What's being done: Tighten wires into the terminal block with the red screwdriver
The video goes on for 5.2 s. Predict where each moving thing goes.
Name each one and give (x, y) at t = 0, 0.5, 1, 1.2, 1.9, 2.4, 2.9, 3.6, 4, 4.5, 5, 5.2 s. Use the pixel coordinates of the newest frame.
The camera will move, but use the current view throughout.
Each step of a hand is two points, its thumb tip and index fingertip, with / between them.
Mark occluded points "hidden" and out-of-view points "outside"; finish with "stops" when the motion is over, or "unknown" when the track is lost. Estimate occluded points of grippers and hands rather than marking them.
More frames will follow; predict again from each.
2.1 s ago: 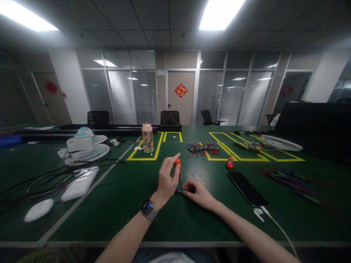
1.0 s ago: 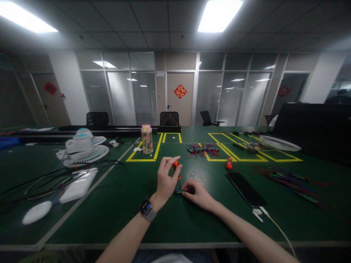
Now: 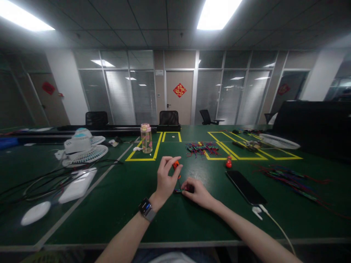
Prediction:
left hand: (179, 165)/(181, 158) (179, 165)/(180, 157) (177, 164)/(179, 156) (174, 163)/(178, 153) (176, 164)/(179, 158) (174, 163)/(180, 157) (172, 164)/(178, 154) (175, 164)/(176, 153) (172, 164)/(176, 153) (173, 164)/(178, 155) (172, 165)/(177, 155) (178, 166)/(178, 158)

